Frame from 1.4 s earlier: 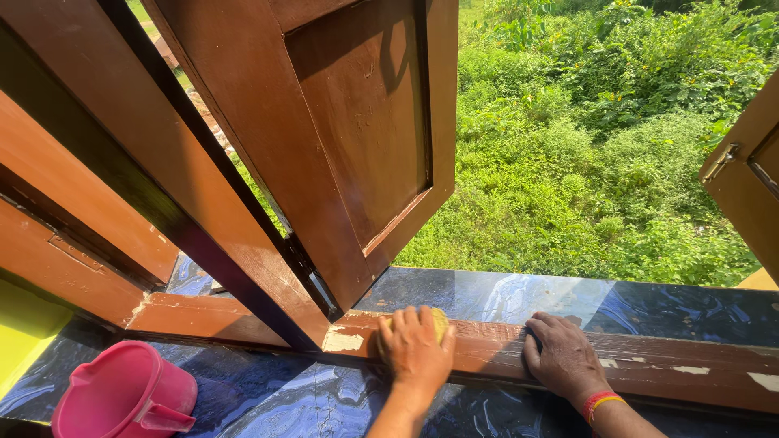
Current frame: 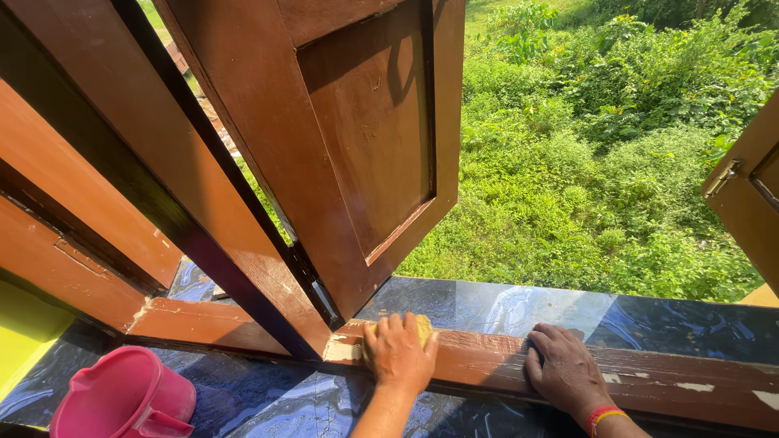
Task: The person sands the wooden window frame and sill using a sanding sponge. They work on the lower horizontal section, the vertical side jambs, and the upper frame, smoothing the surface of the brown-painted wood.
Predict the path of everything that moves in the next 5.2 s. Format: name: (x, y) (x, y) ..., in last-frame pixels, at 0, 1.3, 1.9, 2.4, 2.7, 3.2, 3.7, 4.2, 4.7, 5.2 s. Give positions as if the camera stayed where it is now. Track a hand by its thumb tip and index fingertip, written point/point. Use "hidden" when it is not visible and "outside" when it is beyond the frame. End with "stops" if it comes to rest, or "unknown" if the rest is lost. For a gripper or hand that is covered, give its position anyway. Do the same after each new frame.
yellow sanding sponge: (400, 337) (434, 355) (407, 342) (392, 342) (477, 371) (477, 371) (485, 375) (474, 367) (450, 363) (543, 360)
left hand: (438, 337)/(413, 326) (469, 363)/(445, 338) (449, 343)/(423, 329) (433, 345)/(408, 331) (516, 390)/(493, 350) (521, 401)/(498, 361) (523, 400)/(499, 355) (518, 392)/(494, 350) (425, 333)/(419, 312) (427, 366)/(404, 330)
right hand: (531, 352)/(532, 339) (531, 355)/(530, 340) (533, 356)/(534, 343) (537, 357)/(536, 343) (532, 356)/(531, 340) (532, 356)/(532, 342) (532, 356)/(530, 339) (535, 357)/(533, 342) (461, 379)/(463, 331) (510, 364)/(531, 345)

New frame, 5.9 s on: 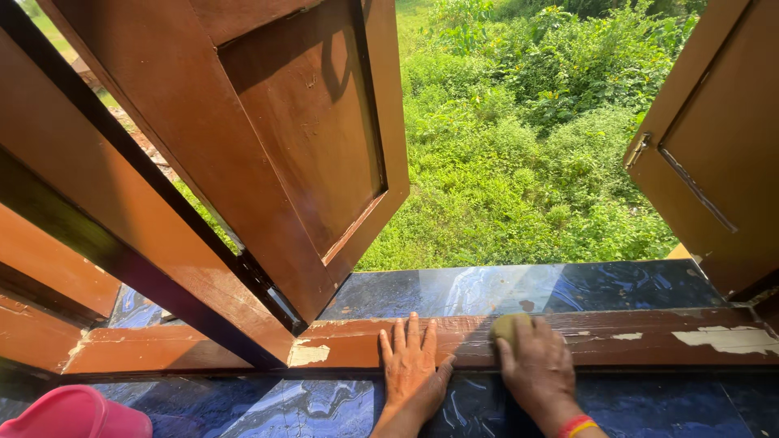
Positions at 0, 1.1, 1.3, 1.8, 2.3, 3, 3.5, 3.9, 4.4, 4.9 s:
yellow sanding sponge: (514, 333) (566, 337) (632, 329) (694, 318) (700, 313) (606, 320) (617, 322) (608, 322) (564, 326) (540, 326)
left hand: (453, 361)/(430, 321) (561, 387)/(536, 331) (561, 379)/(541, 326) (584, 377)/(561, 316) (587, 371)/(570, 312) (589, 370)/(572, 309) (587, 369)/(573, 309) (590, 372)/(573, 312) (518, 374)/(501, 319) (428, 368)/(414, 316)
right hand: (499, 345)/(516, 321) (558, 356)/(570, 321) (627, 345)/(642, 315) (677, 335)/(695, 308) (690, 325)/(711, 301) (614, 342)/(621, 305) (617, 349)/(624, 312) (613, 344)/(627, 311) (555, 347)/(573, 317) (530, 342)/(550, 320)

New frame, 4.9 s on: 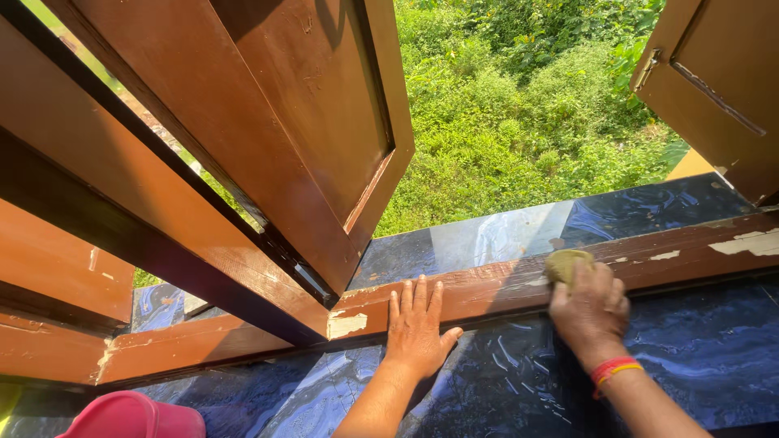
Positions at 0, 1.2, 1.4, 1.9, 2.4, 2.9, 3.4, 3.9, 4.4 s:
yellow sanding sponge: (568, 269) (497, 260) (511, 255) (492, 267) (479, 281) (530, 270) (527, 285) (513, 274) (530, 255)
left hand: (459, 332)/(436, 282) (469, 309)/(442, 264) (471, 305)/(445, 261) (478, 308)/(458, 271) (476, 306)/(456, 280) (486, 296)/(458, 274) (489, 301)/(461, 275) (484, 297)/(454, 269) (483, 297)/(451, 262)
right hand: (560, 287)/(578, 260) (504, 279)/(508, 251) (509, 279)/(517, 251) (494, 287)/(500, 261) (484, 296)/(490, 275) (534, 286)/(541, 268) (531, 301)/(534, 273) (518, 292)/(520, 264) (544, 264)/(518, 239)

